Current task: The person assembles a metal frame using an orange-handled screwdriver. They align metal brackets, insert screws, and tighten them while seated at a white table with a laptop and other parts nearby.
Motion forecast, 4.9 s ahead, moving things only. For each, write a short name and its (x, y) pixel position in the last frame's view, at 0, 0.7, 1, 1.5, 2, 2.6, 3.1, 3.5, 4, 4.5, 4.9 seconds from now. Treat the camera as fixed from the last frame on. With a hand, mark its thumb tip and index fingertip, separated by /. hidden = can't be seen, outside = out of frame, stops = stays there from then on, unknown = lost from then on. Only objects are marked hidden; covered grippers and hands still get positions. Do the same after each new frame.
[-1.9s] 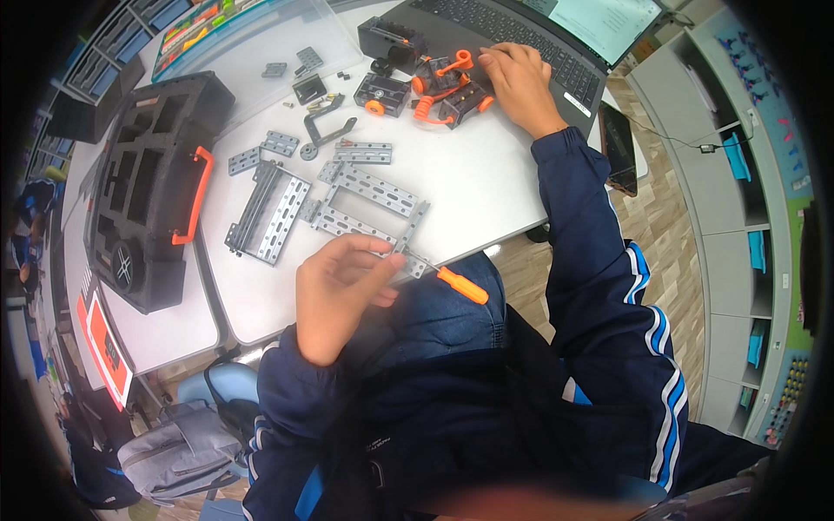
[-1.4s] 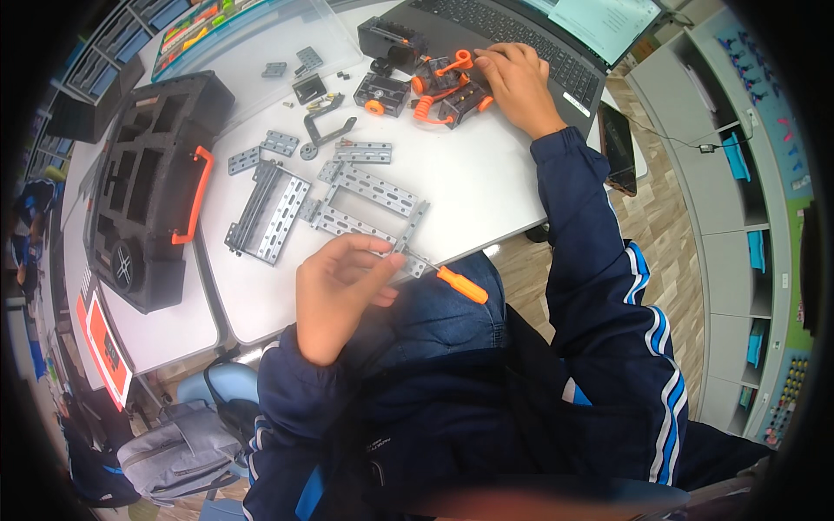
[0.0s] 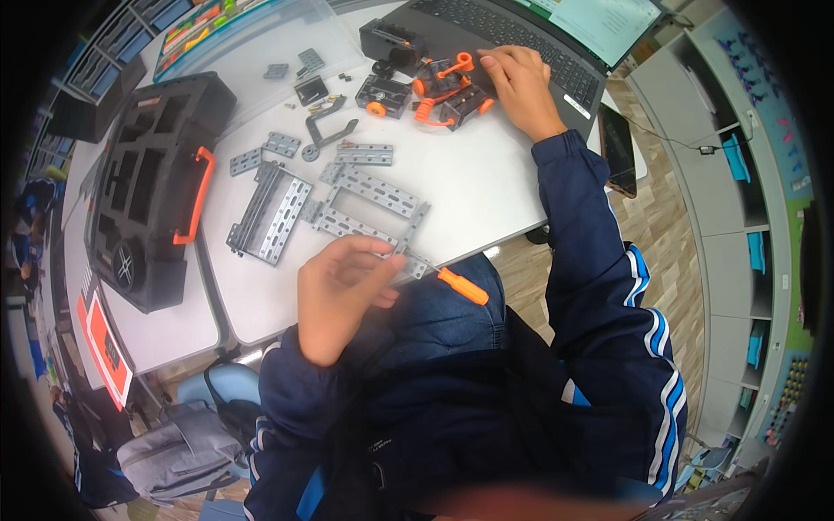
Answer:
grey perforated metal frame: (366, 210) (371, 199) (377, 196) (375, 195) (372, 189) (365, 188) stops
narrow grey metal bracket with tab: (410, 240) (412, 233) (415, 233) (410, 234) (407, 230) (402, 229) (406, 226) stops
left hand: (398, 262)/(388, 251) (402, 257)/(391, 249) (400, 255)/(391, 245) (379, 242)/(364, 229) (376, 242)/(357, 217) (370, 232)/(381, 223) (377, 237)/(389, 223) (378, 243)/(390, 221) (380, 246)/(389, 223) (382, 245)/(388, 222) (381, 241)/(384, 218)
right hand: (484, 63)/(481, 56) (482, 299)/(479, 293) (446, 304)/(446, 301) (453, 287)/(434, 299) (451, 281)/(431, 298) (446, 287)/(425, 303) (450, 288)/(428, 305) (448, 293)/(428, 299) (439, 286)/(440, 266) (447, 284)/(444, 278) (446, 282)/(440, 267)

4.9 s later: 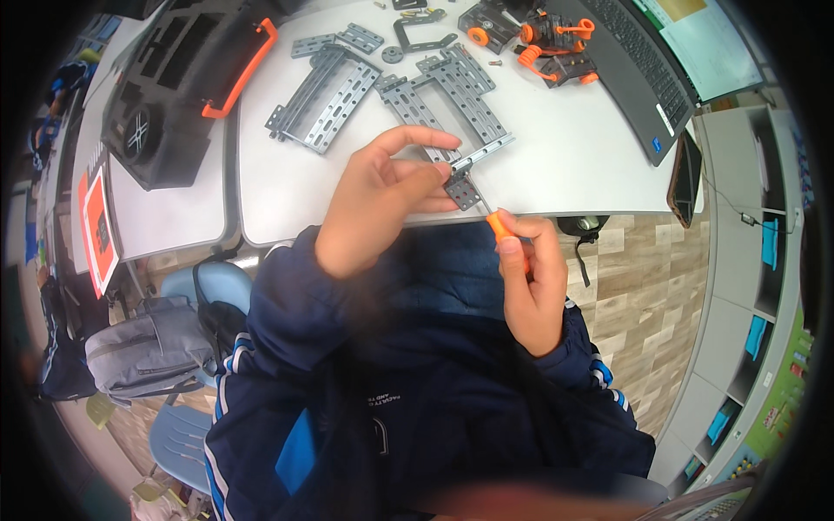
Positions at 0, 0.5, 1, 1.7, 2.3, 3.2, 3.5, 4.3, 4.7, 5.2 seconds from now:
left hand: (448, 169)/(455, 147) (446, 169)/(448, 150) (445, 169)/(447, 150) (447, 169)/(447, 153) (446, 166)/(446, 148) (443, 154)/(446, 144) (431, 146)/(433, 126) (442, 158)/(447, 133) (445, 162)/(449, 138) (441, 165)/(426, 135)
right hand: (500, 236)/(497, 219) (495, 237)/(500, 225) (490, 242)/(507, 204) (500, 223)/(503, 222) (498, 229)/(509, 200) (491, 225)/(501, 201) (491, 226)/(500, 201) (492, 225)/(494, 205) (494, 227)/(491, 209) (496, 226)/(498, 207)

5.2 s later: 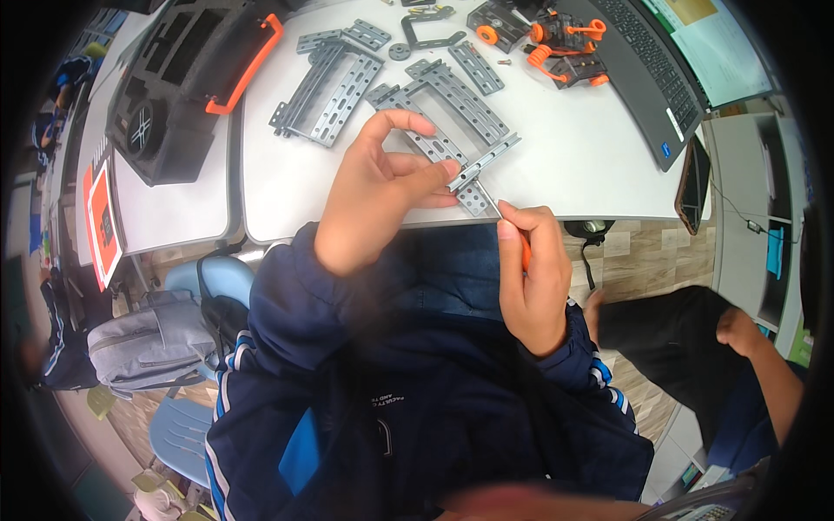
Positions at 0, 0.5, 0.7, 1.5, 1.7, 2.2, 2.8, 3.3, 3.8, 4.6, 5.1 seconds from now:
orange-handled screwdriver: (512, 229) (515, 229) (507, 235) (515, 227) (514, 226) (514, 227) (501, 229) (515, 270) (511, 268) (516, 235) (528, 252)
grey perforated metal frame: (438, 112) (443, 117) (442, 119) (433, 114) (433, 115) (436, 120) (447, 115) (462, 114) (505, 145) (461, 102) (444, 106)
narrow grey metal bracket with tab: (483, 162) (483, 172) (481, 175) (477, 165) (476, 168) (474, 165) (483, 177) (484, 222) (491, 247) (510, 193) (503, 176)
left hand: (448, 166)/(433, 134) (449, 172)/(435, 139) (452, 175)/(435, 142) (447, 169)/(419, 140) (446, 165)/(410, 143) (401, 135)/(407, 134) (449, 142)/(460, 138) (455, 176)/(473, 161) (480, 204)/(500, 191) (463, 160)/(475, 136) (434, 136)/(458, 118)
right hand: (502, 229)/(504, 209) (495, 224)/(506, 225) (504, 217)/(503, 231) (499, 214)/(505, 211) (499, 217)/(505, 215) (495, 216)/(503, 214) (500, 230)/(499, 224) (522, 245)/(505, 272) (512, 257)/(523, 307) (507, 229)/(503, 216) (529, 216)/(516, 281)

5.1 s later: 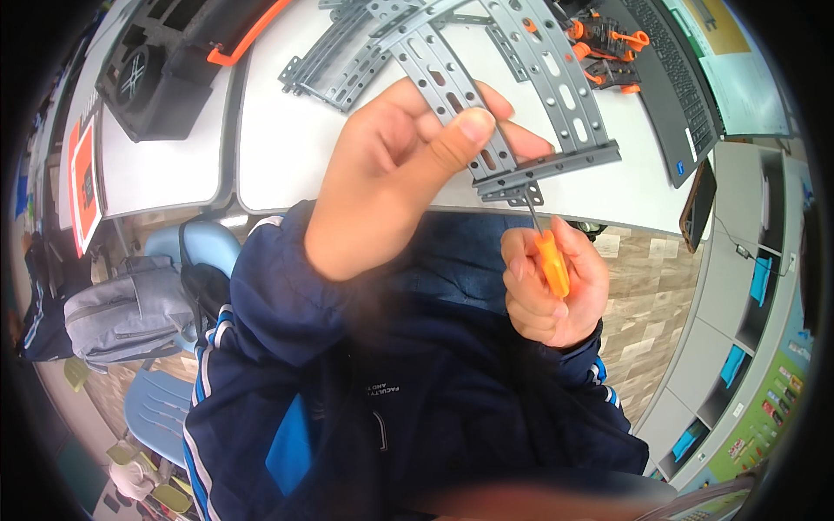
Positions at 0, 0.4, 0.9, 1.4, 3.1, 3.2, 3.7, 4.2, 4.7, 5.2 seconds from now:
orange-handled screwdriver: (547, 250) (530, 227) (526, 213) (535, 239) (463, 20) (458, 15) (470, 23) (467, 28) (477, 16) (473, 21)
grey perforated metal frame: (498, 85) (474, 67) (458, 65) (486, 83) outside outside outside outside outside outside
narrow grey metal bracket with tab: (547, 171) (521, 146) (512, 139) (536, 169) outside outside outside outside outside outside
left hand: (482, 114)/(504, 100) (470, 92)/(489, 86) (459, 97)/(479, 85) (475, 119)/(501, 106) outside outside outside outside outside outside
right hand: (551, 213)/(533, 280) (510, 242)/(511, 248) (535, 210)/(517, 239) (537, 207)/(552, 269) outside/(424, 15) outside/(423, 19) (458, 1)/(443, 13) (457, 4)/(432, 22) outside/(442, 12) outside/(439, 17)

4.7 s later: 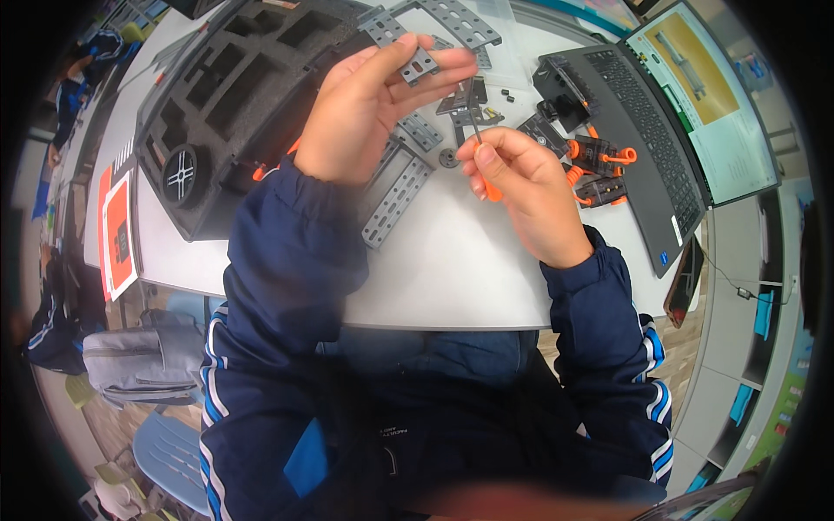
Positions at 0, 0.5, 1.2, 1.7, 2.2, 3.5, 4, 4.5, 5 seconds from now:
orange-handled screwdriver: (486, 163) (483, 170) (484, 172) (488, 171) (495, 174) (502, 175) (497, 166) stops
grey perforated metal frame: (427, 26) (441, 34) (455, 44) (455, 48) (455, 47) (440, 26) (429, 18) stops
narrow grey metal bracket with tab: (463, 99) (463, 96) (481, 95) (480, 93) (481, 95) (484, 97) (478, 88) stops
left hand: (405, 34)/(439, 47) (405, 40)/(451, 48) (423, 41)/(461, 50) (422, 49)/(454, 50) (428, 51)/(455, 48) (425, 50)/(445, 53) (418, 43)/(440, 48) (415, 40)/(440, 46) (418, 49)/(438, 50)
right hand: (476, 148)/(457, 155) (473, 152)/(455, 162) (481, 145)/(451, 167) (493, 140)/(456, 171) (502, 134)/(470, 166) (495, 146)/(474, 151) (499, 144)/(466, 169) (502, 144)/(473, 179) (505, 141)/(475, 183)

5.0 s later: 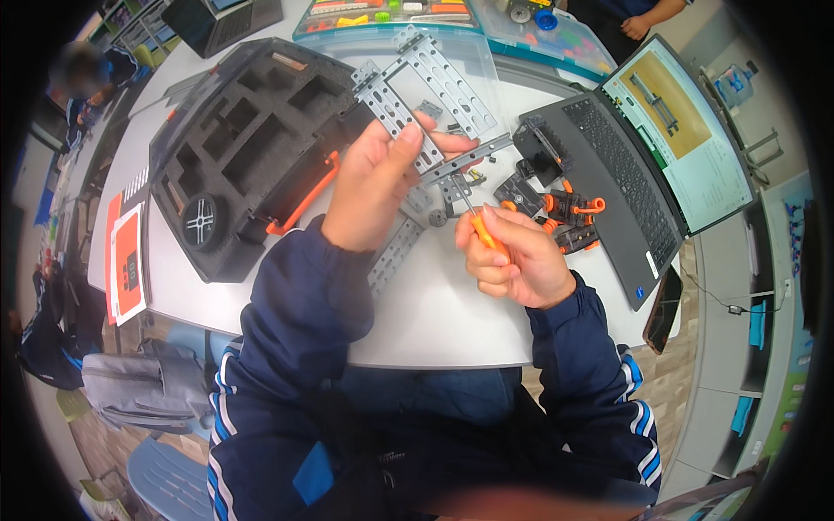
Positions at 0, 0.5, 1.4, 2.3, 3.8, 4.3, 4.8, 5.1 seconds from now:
left hand: (411, 124)/(428, 123) (413, 130)/(432, 126) (418, 132)/(432, 127) (417, 126)/(428, 123) (429, 132)/(439, 130) (422, 127)/(433, 125) (416, 122)/(427, 122) (415, 123)/(427, 120)
right hand: (485, 204)/(459, 242) (490, 198)/(492, 238) (481, 202)/(465, 232) (474, 205)/(456, 221) (474, 207)/(463, 220) (480, 201)/(462, 225) (481, 202)/(461, 225) (481, 207)/(464, 218)

